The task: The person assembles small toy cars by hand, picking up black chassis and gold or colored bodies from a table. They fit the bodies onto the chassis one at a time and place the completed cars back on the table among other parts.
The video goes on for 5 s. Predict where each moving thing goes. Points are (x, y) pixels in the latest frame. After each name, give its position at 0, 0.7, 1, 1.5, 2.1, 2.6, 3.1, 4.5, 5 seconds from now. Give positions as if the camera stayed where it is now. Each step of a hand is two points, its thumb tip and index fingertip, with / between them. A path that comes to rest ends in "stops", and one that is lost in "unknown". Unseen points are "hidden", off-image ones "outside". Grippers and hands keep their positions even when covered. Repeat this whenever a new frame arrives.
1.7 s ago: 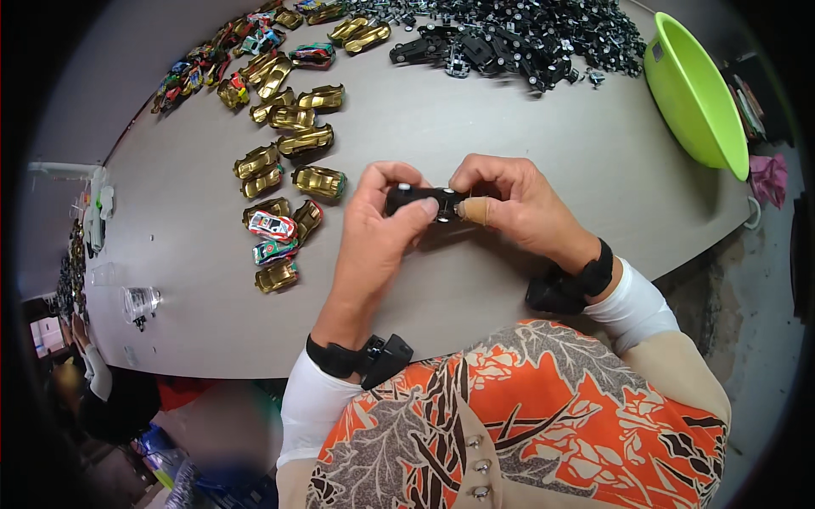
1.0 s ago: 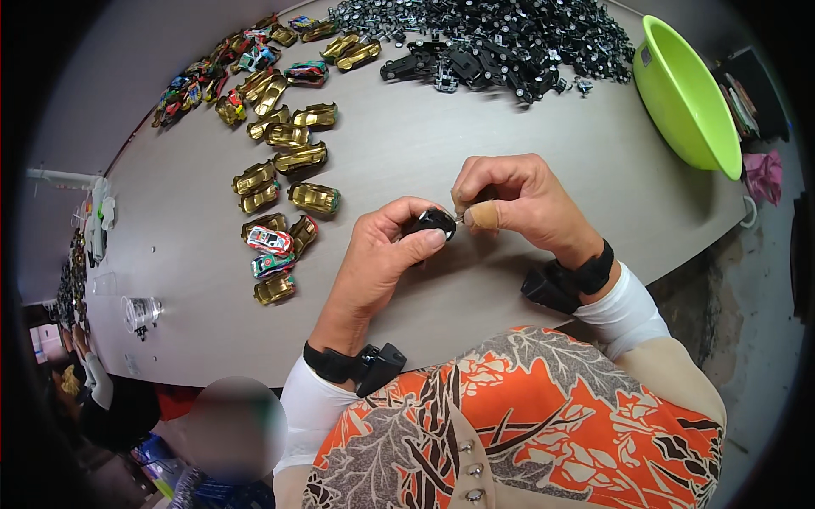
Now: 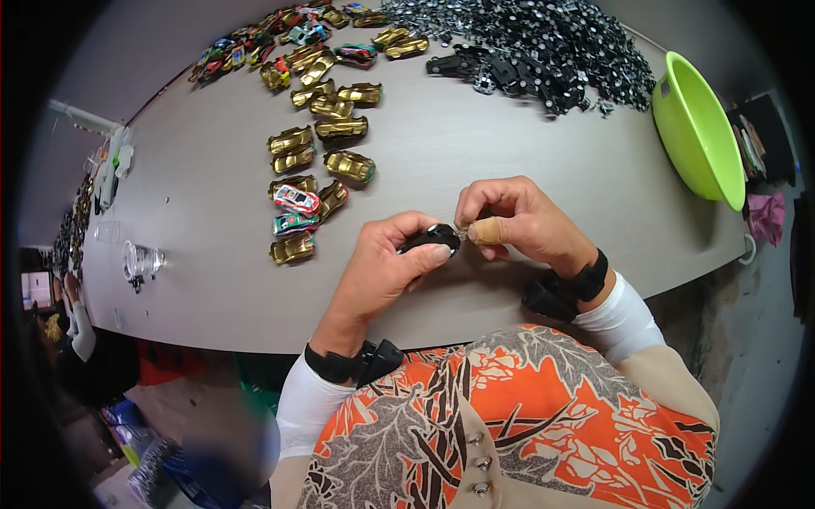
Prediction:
toy car with black underside: (433, 239) (324, 365) hidden hidden hidden hidden hidden hidden hidden
small metal hand tool: (474, 224) (448, 188) hidden hidden hidden hidden (514, 157) hidden hidden
gold car body with green and red trim: (350, 168) (350, 168) (350, 168) (388, 180) (434, 195) (442, 192) (474, 150) (487, 164) (487, 164)
gold car body with blue trim: hidden hidden hidden hidden hidden (430, 189) (411, 191) (399, 211) (401, 204)
black car chassis: hidden hidden hidden (495, 145) (477, 195) (483, 222) (483, 222) (354, 176) (370, 188)
black car chassis: hidden hidden hidden (510, 163) (527, 204) stops
left hand: (447, 250)/(447, 242) (340, 369)/(338, 346) (289, 386)/(275, 365) (349, 178)/(362, 156) (444, 218)/(436, 165) (454, 209)/(433, 154) (425, 205)/(416, 177) (356, 180)/(344, 162) (388, 201)/(371, 183)
right hand: (472, 234)/(469, 233) (448, 198)/(439, 183) (509, 77)/(509, 68) (504, 155)/(499, 125) (497, 189)/(486, 165) (466, 202)/(461, 184) (499, 169)/(499, 144) (441, 207)/(433, 184) (411, 207)/(410, 172)

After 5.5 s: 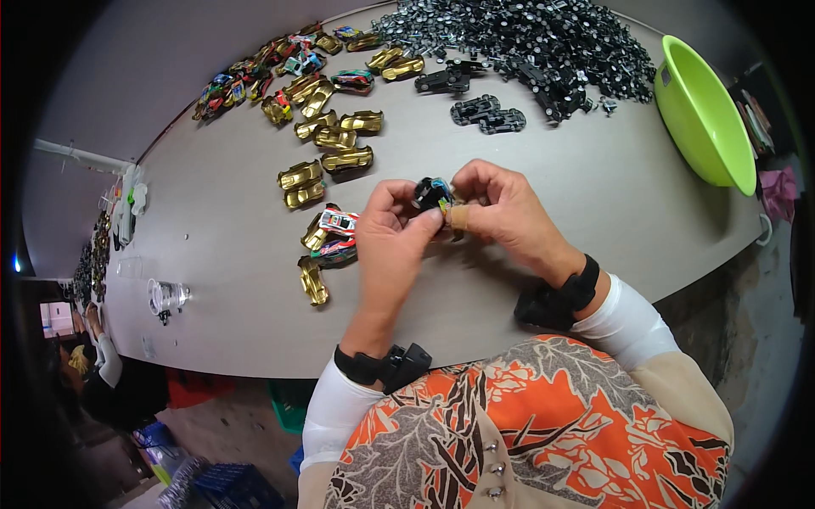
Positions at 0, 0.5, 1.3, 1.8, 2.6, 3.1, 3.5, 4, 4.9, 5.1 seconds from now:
small metal hand tool: hidden hidden hidden hidden hidden (497, 226) (490, 216) (516, 207) (501, 235) (503, 229)
gold car body with blue trim: (443, 200) (451, 195) (463, 183) (450, 201) hidden hidden hidden hidden hidden hidden
black car chassis: (429, 197) (449, 208) (438, 199) (449, 218) (455, 228) (459, 239) (456, 224) (442, 225) (462, 250) (458, 252)
left hand: (434, 210)/(421, 193) (443, 204)/(438, 190) (429, 204)/(429, 167) (445, 218)/(442, 181) (465, 235)/(464, 213) (475, 252)/(476, 242) (457, 234)/(461, 219) (449, 217)/(452, 199) (479, 263)/(481, 247) (475, 264)/(478, 249)
right hand: (450, 213)/(453, 199) (464, 209)/(465, 195) (470, 206)/(474, 179) (466, 223)/(453, 189) (493, 210)/(494, 215) (486, 235)/(484, 231) (492, 220)/(484, 215) (504, 223)/(500, 214) (494, 250)/(493, 241) (487, 250)/(485, 241)

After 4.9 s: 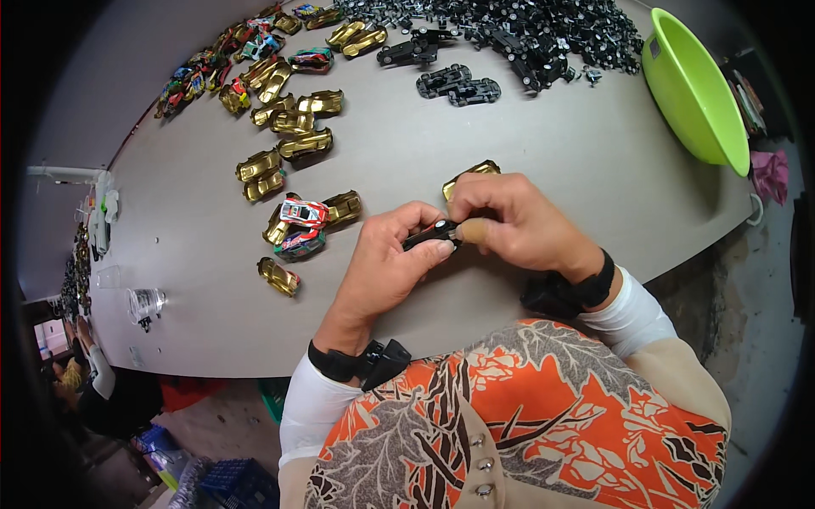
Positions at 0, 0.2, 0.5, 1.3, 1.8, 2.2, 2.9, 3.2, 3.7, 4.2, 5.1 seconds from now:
small metal hand tool: (474, 216) (475, 210) (478, 197) (503, 156) (565, 165) hidden hidden hidden hidden hidden (487, 192)
gold car body with green and red trim: (471, 178) (471, 178) (471, 178) (467, 151) (527, 153) (478, 176) (465, 166) (451, 183) (468, 180) (473, 164) (458, 181)
black car chassis: (430, 235) (426, 238) (398, 264) hidden hidden hidden hidden hidden hidden hidden hidden
black car chassis: (509, 231) (509, 231) (509, 231) (509, 231) (468, 190) (436, 161) (411, 163) (424, 177) (419, 174) (439, 179) (446, 194)
left hand: (450, 248)/(452, 231) (447, 249)/(449, 233) (414, 270)/(411, 254) (330, 361)/(323, 344) (493, 216)/(508, 201) (457, 177)/(442, 156) (409, 158)/(428, 143) (426, 176)/(424, 150) (432, 178)/(427, 144) (433, 178)/(435, 139) (451, 199)/(452, 164)
right hand: (466, 233)/(465, 224) (459, 233)/(456, 223) (475, 212)/(462, 205) (497, 169)/(483, 148) (554, 175)/(542, 143) (496, 196)/(484, 157) (467, 175)/(468, 155) (455, 189)/(452, 166) (466, 181)/(462, 157) (477, 176)/(484, 135) (470, 203)/(473, 178)

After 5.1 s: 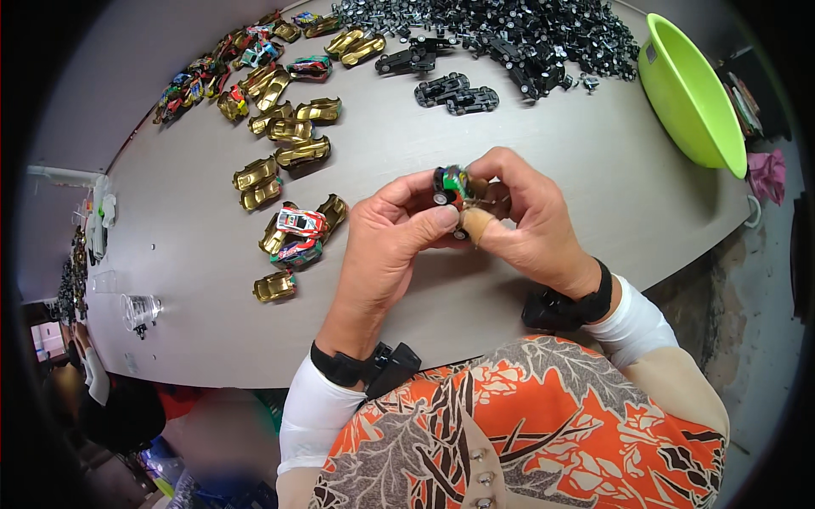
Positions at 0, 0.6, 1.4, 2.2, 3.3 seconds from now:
small metal hand tool: (486, 201) (481, 208) (497, 189) (487, 219) (484, 220)
black car chassis: (446, 204) (451, 214) (442, 207) (449, 230) (457, 230)
left hand: (450, 209)/(451, 173) (457, 211)/(462, 181) (459, 223)/(455, 198) (468, 242)/(460, 239) (461, 238)/(468, 224)
right hand: (470, 213)/(472, 188) (465, 220)/(461, 187) (499, 200)/(499, 196) (476, 229)/(478, 227) (488, 227)/(483, 222)

